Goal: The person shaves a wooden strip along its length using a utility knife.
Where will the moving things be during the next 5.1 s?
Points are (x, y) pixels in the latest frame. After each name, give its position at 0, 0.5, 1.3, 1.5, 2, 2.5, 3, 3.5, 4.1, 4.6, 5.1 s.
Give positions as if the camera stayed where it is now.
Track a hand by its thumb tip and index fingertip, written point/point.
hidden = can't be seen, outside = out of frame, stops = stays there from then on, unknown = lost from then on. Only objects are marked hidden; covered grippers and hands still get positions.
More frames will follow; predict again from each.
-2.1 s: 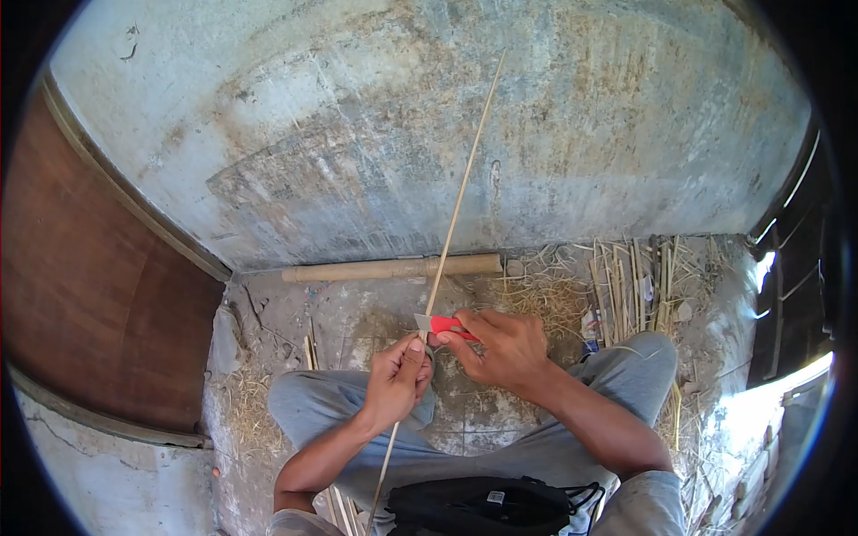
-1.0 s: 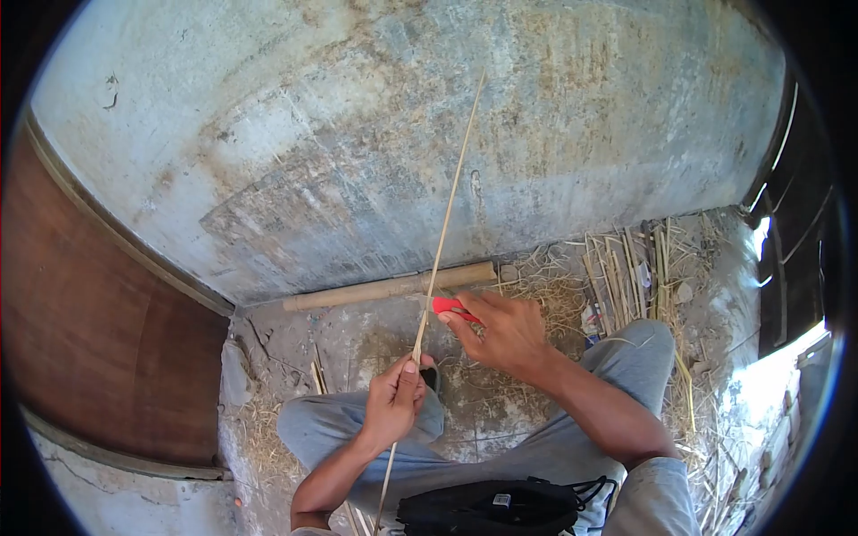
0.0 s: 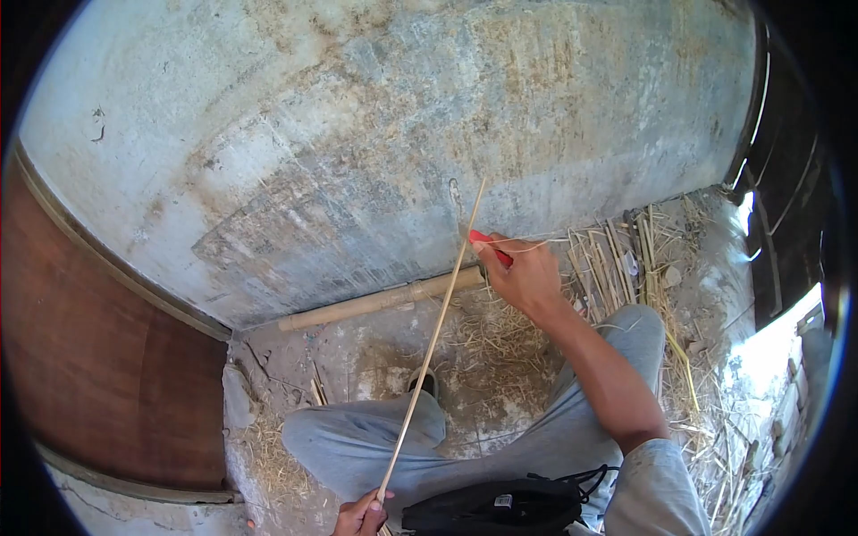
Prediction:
long thin wooden strip: (402, 434) (388, 453) (383, 412) (407, 404) (435, 383) (432, 388) (411, 393) (396, 395) (399, 397) (394, 410) (385, 427)
red utility knife: (488, 247) (511, 222) (467, 295) (467, 292) (486, 270) (480, 279) (473, 284) (457, 276) (432, 308) (426, 310) (422, 312)
left hand: (378, 504)/(387, 488) (357, 532)/(371, 519) (366, 458)/(401, 459) (388, 439)/(420, 442) (439, 352)/(439, 332) (443, 339)/(442, 329) (415, 339)/(432, 334) (393, 335)/(413, 332) (401, 336)/(422, 340) (395, 344)/(415, 350) (391, 362)/(409, 372)
right hand: (484, 243)/(493, 236) (504, 222)/(513, 228) (438, 292)/(437, 301) (438, 291)/(436, 299) (459, 262)/(456, 269) (453, 274)/(453, 280) (446, 280)/(445, 284) (452, 273)/(449, 271) (430, 318)/(437, 302) (427, 320)/(437, 301) (424, 322)/(433, 301)

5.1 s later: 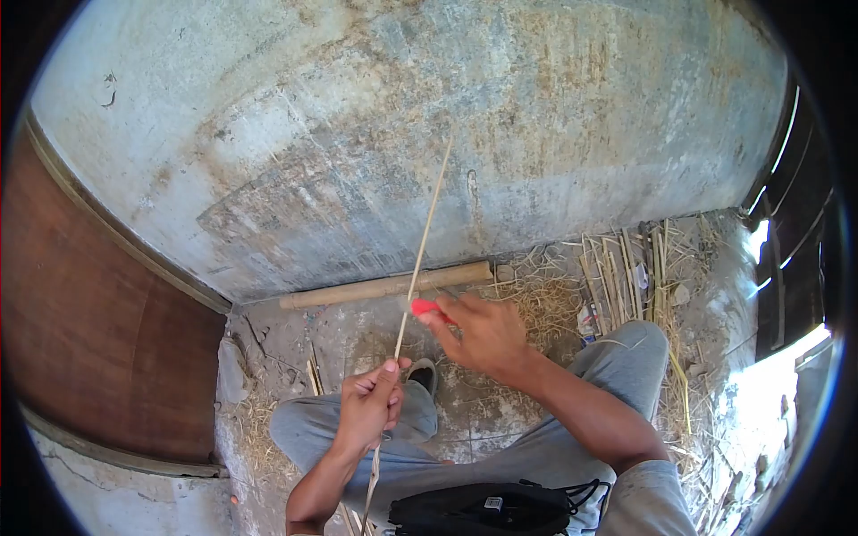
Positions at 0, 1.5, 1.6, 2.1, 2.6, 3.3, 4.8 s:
long thin wooden strip: (381, 426) (374, 449) (352, 450) (258, 376) (188, 238) (282, 156) (444, 310)
red utility knife: (430, 310) (498, 232) (515, 224) (472, 291) (448, 324) (438, 337) (505, 262)
left hand: (393, 360)/(411, 370) (360, 474)/(375, 475) (344, 471)/(359, 471) (273, 377)/(262, 362) (264, 282)/(250, 258) (382, 304)/(382, 282) (337, 471)/(337, 470)
right hand: (431, 321)/(443, 299) (491, 238)/(503, 243) (513, 224)/(524, 236) (454, 291)/(461, 271) (443, 322)/(431, 310) (418, 342)/(422, 329) (480, 251)/(469, 261)

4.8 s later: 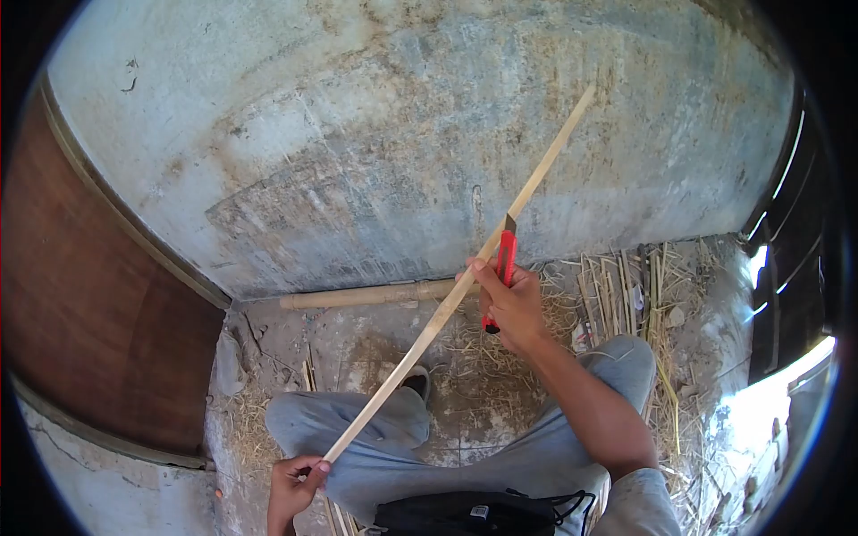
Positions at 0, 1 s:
long thin wooden strip: (442, 315) (424, 331)
red utility knife: (503, 272) (447, 334)
left hand: (327, 465)/(328, 465) (410, 339)/(429, 348)
right hand: (480, 261)/(470, 269) (446, 340)/(449, 330)

